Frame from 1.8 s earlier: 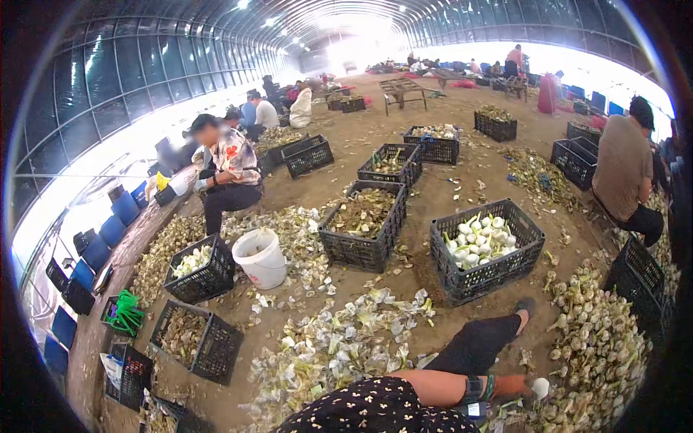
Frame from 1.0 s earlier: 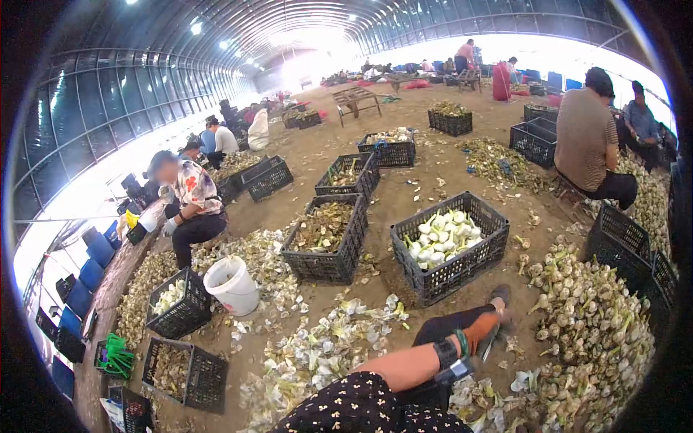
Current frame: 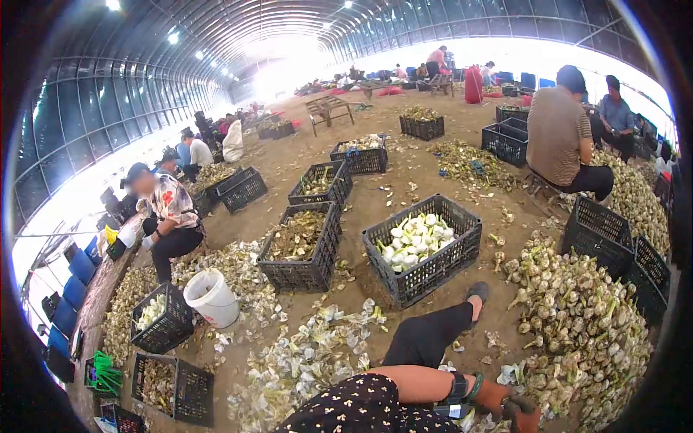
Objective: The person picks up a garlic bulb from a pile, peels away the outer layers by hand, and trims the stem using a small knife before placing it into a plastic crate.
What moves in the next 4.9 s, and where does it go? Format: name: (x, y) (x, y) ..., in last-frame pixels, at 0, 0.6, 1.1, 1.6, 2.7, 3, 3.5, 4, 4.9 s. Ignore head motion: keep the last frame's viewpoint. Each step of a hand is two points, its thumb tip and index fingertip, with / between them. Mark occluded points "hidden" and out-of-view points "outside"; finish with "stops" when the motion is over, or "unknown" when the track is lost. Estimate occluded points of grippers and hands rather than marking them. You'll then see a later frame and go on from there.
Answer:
small knife: hidden hidden (427, 199) (493, 360) hidden hidden hidden hidden hidden
garlic bulb with long pale stem: hidden hidden hidden hidden (584, 388) (559, 395) (549, 400) (560, 391) (561, 387)
left hand: (499, 417)/(520, 408) (495, 414)/(501, 412) (430, 219)/(432, 210) (493, 363)/(490, 363) (552, 377)/(553, 377) (549, 396)/(554, 391) (536, 401)/(536, 399) (546, 394)/(549, 386) (552, 386)/(558, 372)
right hand: (513, 406)/(511, 400) (509, 410)/(508, 405) (512, 422)/(520, 414) (533, 415)/(541, 414) (581, 392)/(598, 378) (551, 399)/(570, 384) (541, 404)/(559, 387) (558, 392)/(563, 386) (571, 390)/(562, 381)

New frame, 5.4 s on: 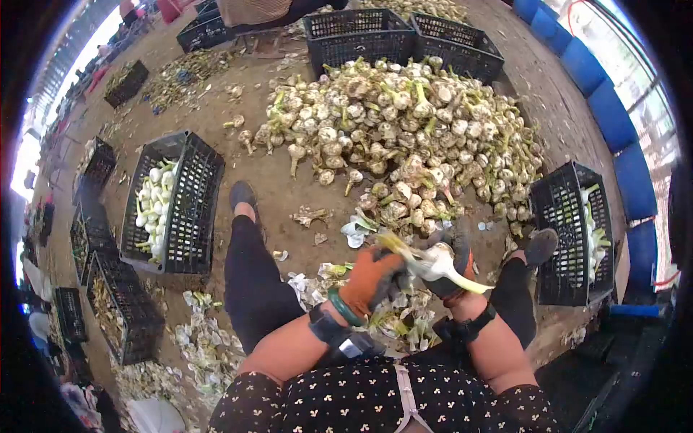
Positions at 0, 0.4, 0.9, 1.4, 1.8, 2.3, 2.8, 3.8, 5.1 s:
garlic bulb with long pale stem: (437, 262) (417, 264) (414, 256) (411, 267) (407, 284) (411, 261) (412, 270) (418, 256) (419, 242)
left hand: (402, 252)/(406, 251) (365, 276)/(361, 250) (392, 269)/(394, 244) (387, 287)/(394, 267) (368, 259)/(367, 225) (380, 280)/(390, 247) (379, 278)/(397, 253) (389, 278)/(398, 249) (397, 270)/(404, 243)
right hand: (461, 234)/(436, 234) (416, 266)/(409, 248) (412, 258)/(409, 241) (404, 278)/(402, 252) (405, 281)/(392, 271) (415, 259)/(407, 247) (407, 285)/(405, 260) (421, 271)/(427, 233) (433, 262)/(419, 243)

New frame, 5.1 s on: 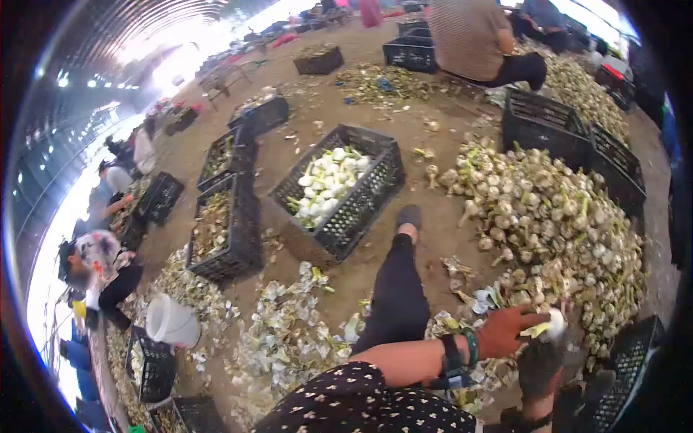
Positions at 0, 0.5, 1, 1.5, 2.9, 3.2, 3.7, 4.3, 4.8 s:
small knife: hidden hidden (508, 316) hidden hidden hidden hidden (551, 321) (535, 330)
garlic bulb with long pale stem: (550, 324) (556, 340) (536, 340) (529, 352) (588, 366) hidden hidden hidden hidden
large garlic bulb with green stem: hidden hidden hidden hidden hidden hidden (551, 266) (575, 323) (557, 336)
left hand: (525, 339)/(542, 319) (535, 351)/(546, 339) (515, 327)/(521, 304) (513, 346)/(528, 334) (511, 361)/(511, 363) (462, 356)/(468, 348) (470, 347)/(475, 342) (547, 330)/(556, 318) (538, 338)/(538, 336)
right hand: (550, 344)/(547, 326) (565, 335)/(552, 331) (552, 334)/(542, 326) (529, 354)/(525, 342) (600, 364)/(594, 354) (620, 307)/(619, 298) (547, 269)/(559, 260) (598, 314)/(581, 309) (552, 342)/(565, 329)

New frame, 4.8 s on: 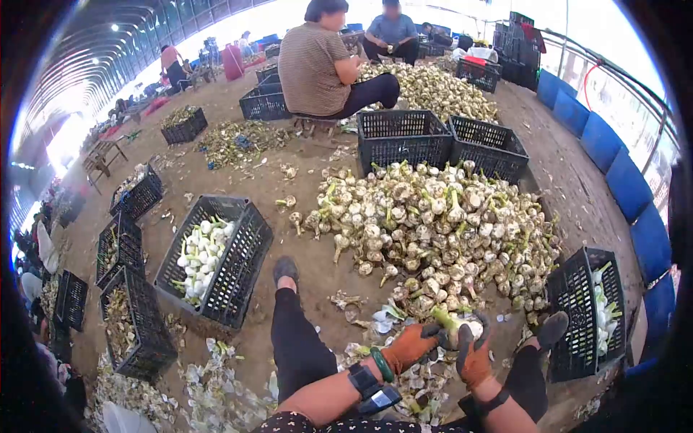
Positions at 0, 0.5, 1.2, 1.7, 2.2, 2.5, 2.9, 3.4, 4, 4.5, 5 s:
large garlic bulb with green stem: (463, 329) (462, 329) (454, 331) (459, 331) (455, 335) (450, 342) (446, 363) (436, 330) (440, 331) (439, 332) (435, 336)
left hand: (442, 340)/(442, 337) (440, 338)/(441, 330) (434, 327)/(438, 317) (436, 336)/(438, 334) (435, 343)/(435, 318) (439, 341)/(440, 327) (428, 339)/(427, 324) (441, 353)/(428, 320) (432, 351)/(437, 342) (433, 341)/(435, 357) (427, 351)/(427, 357)
right hand: (460, 337)/(469, 319) (459, 338)/(475, 319) (440, 357)/(466, 312) (455, 334)/(453, 325) (453, 346)/(458, 325) (458, 336)/(456, 324) (451, 355)/(441, 352) (446, 345)/(457, 333) (470, 347)/(480, 337) (462, 354)/(470, 336) (468, 352)/(476, 333)

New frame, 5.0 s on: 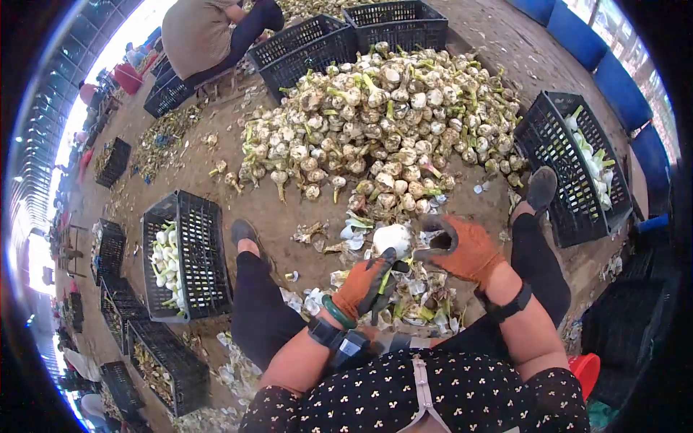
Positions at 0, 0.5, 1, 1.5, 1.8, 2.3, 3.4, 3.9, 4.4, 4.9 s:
large garlic bulb with green stem: (392, 241) (394, 247) (421, 253) (601, 125) hidden hidden hidden hidden hidden hidden
garlic bulb with green stem: hidden hidden hidden hidden (438, 188) (438, 184) (410, 231) (401, 243) (423, 234) (418, 246)
left hand: (388, 263)/(395, 268) (386, 270)/(399, 280) (414, 280)/(412, 277) (371, 296)/(376, 287) (375, 286)/(378, 280) (376, 240)/(382, 234) (387, 235)/(389, 227) (383, 241)/(387, 233) (397, 249)/(403, 239) (378, 263)/(377, 244)
right hand: (437, 249)/(438, 222) (446, 249)/(447, 225) (433, 248)/(425, 232) (449, 190)/(449, 179) (433, 198)/(444, 191) (448, 175)/(433, 172) (408, 254)/(409, 218) (400, 267)/(400, 219) (431, 214)/(413, 220) (431, 231)/(412, 230)

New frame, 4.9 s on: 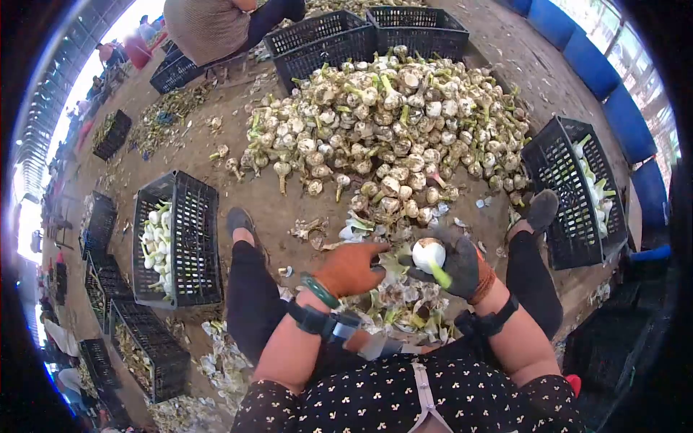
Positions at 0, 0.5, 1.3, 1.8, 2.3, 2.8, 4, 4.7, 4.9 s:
small knife: hidden hidden hidden (284, 268) (325, 266) (344, 253) hidden (395, 236) (394, 231)
garlic bulb with green stem: (429, 255) (426, 259) (379, 246) (229, 212) hidden hidden hidden hidden hidden
garlic bulb with thin stem: hidden hidden hidden hidden hidden (403, 161) (417, 208) (422, 236) (421, 236)
left hand: (383, 268)/(384, 249) (400, 269)/(409, 248) (380, 272)/(385, 253) (227, 235)/(248, 222) (330, 268)/(336, 259) (348, 262)/(352, 253) (257, 187)/(260, 166) (405, 235)/(405, 234) (403, 233)/(405, 237)
right hand: (444, 242)/(424, 239) (419, 275)/(415, 242) (428, 290)/(425, 256) (430, 251)/(422, 237) (391, 200)/(385, 182) (419, 146)/(401, 151) (419, 221)/(419, 200) (421, 261)/(426, 221) (433, 244)/(421, 219)

